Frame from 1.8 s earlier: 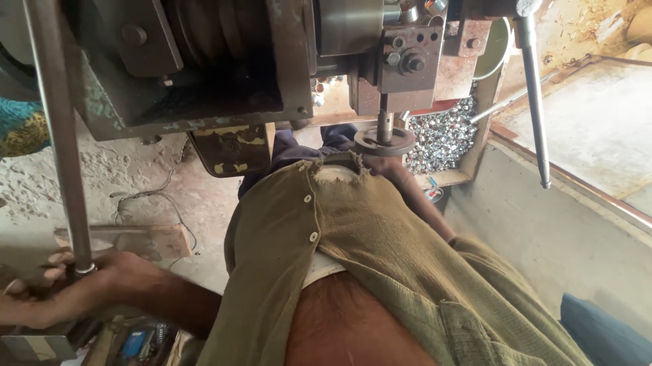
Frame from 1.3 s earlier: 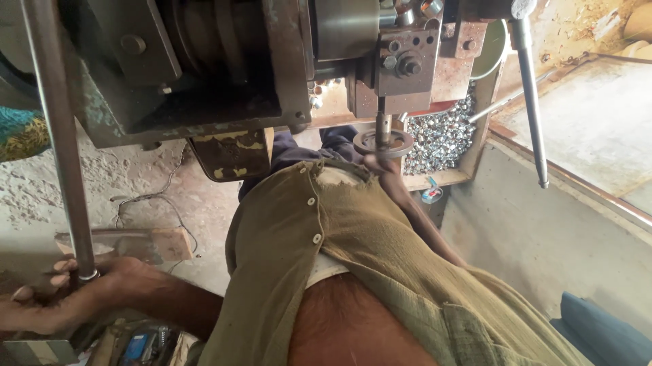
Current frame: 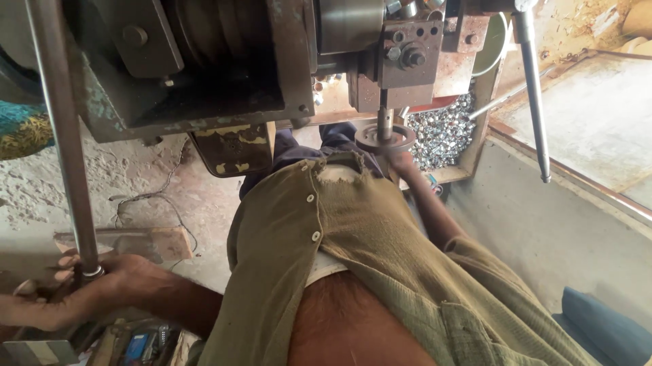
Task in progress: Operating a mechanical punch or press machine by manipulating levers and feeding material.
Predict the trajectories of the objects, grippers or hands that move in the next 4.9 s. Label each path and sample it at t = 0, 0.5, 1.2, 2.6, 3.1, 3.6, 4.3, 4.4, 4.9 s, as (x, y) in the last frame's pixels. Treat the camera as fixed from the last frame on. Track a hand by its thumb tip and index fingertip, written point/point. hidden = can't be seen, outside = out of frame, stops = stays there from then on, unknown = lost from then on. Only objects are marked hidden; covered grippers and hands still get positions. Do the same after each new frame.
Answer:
long steel lever: (64, 137) (82, 139) (65, 138) (66, 145) stops
left hand: (16, 309)/(31, 278) (76, 274)/(27, 295) (32, 300)/(26, 277) (36, 298)/(21, 282) (41, 285)/(31, 278) (35, 306)/(38, 291) (47, 286)/(39, 282) (38, 303)/(34, 284) (54, 279)/(7, 300)
right hand: (384, 142)/(378, 140) (373, 144)/(367, 138) (385, 149)/(375, 151) (393, 155)/(383, 159) (363, 148)/(362, 144) (368, 153)/(362, 151) (434, 128)/(405, 151) (434, 127)/(406, 151) (370, 145)/(368, 143)

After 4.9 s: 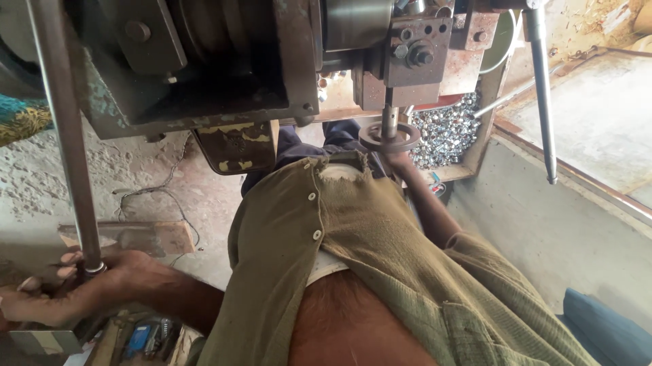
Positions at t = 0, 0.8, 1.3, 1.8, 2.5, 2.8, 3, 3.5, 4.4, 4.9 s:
long steel lever: (68, 135) (71, 135) (70, 130) (68, 134) (68, 134) (64, 134) (90, 134) (70, 133) (72, 133) (75, 135)
left hand: (57, 269)/(11, 288) (49, 277)/(17, 279) (72, 258)/(17, 291) (66, 272)/(21, 291) (67, 258)/(15, 294) (50, 273)/(25, 275) (86, 263)/(37, 280) (54, 283)/(37, 268) (62, 269)/(24, 273) (63, 271)/(28, 280)
right hand: (376, 142)/(373, 139) (377, 155)/(374, 145) (400, 146)/(386, 156) (442, 127)/(407, 143) (384, 137)/(378, 138) (373, 152)/(369, 148) (385, 143)/(377, 133) (392, 140)/(391, 136) (444, 130)/(413, 150) (375, 141)/(369, 142)

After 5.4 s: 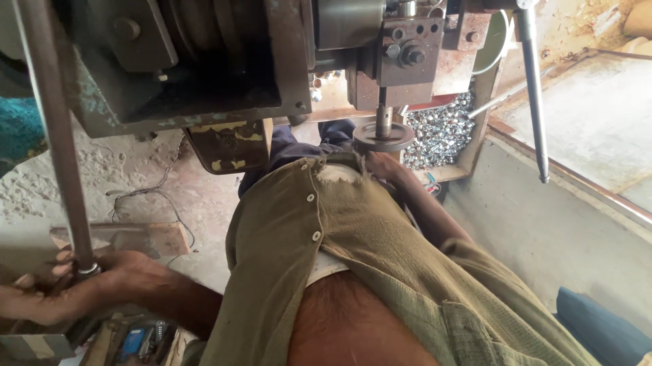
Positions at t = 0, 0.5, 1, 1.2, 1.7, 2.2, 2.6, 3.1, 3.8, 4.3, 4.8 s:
long steel lever: (60, 136) (66, 133) (65, 133) (66, 130) (60, 133) (65, 132) (78, 134) (66, 137) stops
left hand: (46, 275)/(23, 274) (21, 296)/(19, 267) (17, 300)/(47, 276) (24, 297)/(51, 274) (25, 298)/(42, 276) (21, 300)/(43, 274) (45, 292)/(35, 274) (17, 300)/(51, 276) (23, 306)/(48, 279) (24, 304)/(34, 272) (15, 301)/(30, 272)
right hand: (368, 150)/(359, 144) (385, 156)/(379, 154) (416, 139)/(396, 157) (437, 133)/(408, 152) (438, 128)/(404, 146) (386, 138)/(377, 143) (367, 146)/(367, 145) (392, 153)/(384, 151) (437, 133)/(407, 152) (431, 130)/(404, 150) (398, 155)/(388, 158)

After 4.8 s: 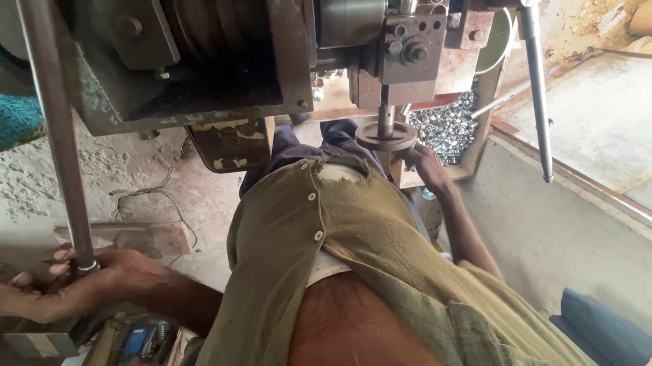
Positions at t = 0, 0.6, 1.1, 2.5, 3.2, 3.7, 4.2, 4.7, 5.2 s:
left hand: (13, 300)/(27, 271) (17, 299)/(25, 274) (40, 278)/(6, 279) (16, 298)/(23, 270) (34, 290)/(26, 270) (15, 309)/(35, 277) (18, 309)/(37, 278) (29, 298)/(24, 272) (27, 294)/(20, 269)
right hand: (398, 152)/(387, 155) (390, 149)/(378, 135) (383, 149)/(374, 149) (381, 160)/(370, 157) (392, 148)/(382, 150) (429, 130)/(404, 149) (435, 124)/(402, 137) (366, 140)/(356, 137) (373, 140)/(367, 137)

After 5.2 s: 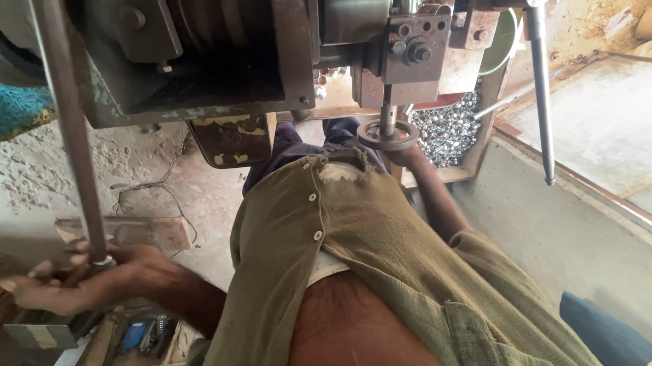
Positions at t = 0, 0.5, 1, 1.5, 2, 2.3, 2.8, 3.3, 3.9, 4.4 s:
left hand: (28, 289)/(22, 264) (17, 297)/(35, 269) (17, 298)/(40, 267) (19, 303)/(36, 273) (23, 300)/(25, 268) (28, 295)/(37, 264) (29, 292)/(41, 272) (22, 304)/(53, 274) (26, 305)/(54, 277) (42, 282)/(25, 262)
right hand: (376, 140)/(370, 137) (398, 148)/(390, 139) (435, 131)/(409, 149) (442, 124)/(408, 137) (381, 132)/(375, 135) (372, 149)/(362, 145) (384, 151)/(381, 145) (413, 140)/(392, 148) (443, 126)/(410, 143) (371, 138)/(366, 136)

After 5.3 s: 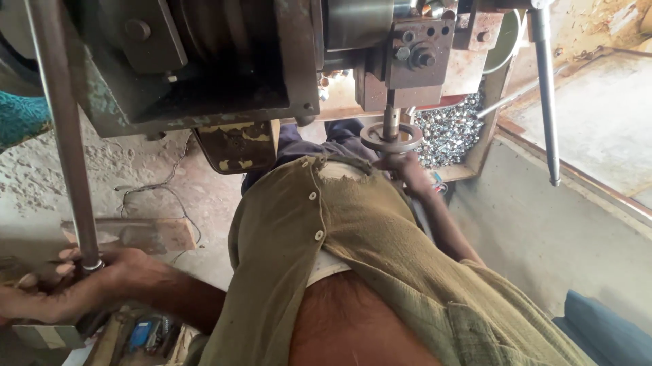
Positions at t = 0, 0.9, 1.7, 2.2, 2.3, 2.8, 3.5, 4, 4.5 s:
long steel lever: (66, 134) (65, 134) (63, 137) (92, 133) (74, 132) (60, 131) (58, 133) stops
left hand: (29, 302)/(38, 268) (36, 311)/(49, 277) (24, 296)/(33, 263) (32, 287)/(49, 262) (26, 288)/(41, 263) (26, 298)/(47, 272) (36, 290)/(44, 269) (54, 279)/(28, 274) (25, 293)/(31, 262)
right hand: (387, 155)/(382, 149) (444, 130)/(413, 150) (396, 143)/(391, 143) (382, 141)/(376, 135) (379, 147)/(374, 139) (377, 157)/(370, 150) (443, 128)/(412, 149) (371, 137)/(369, 138) (369, 151)/(361, 135)

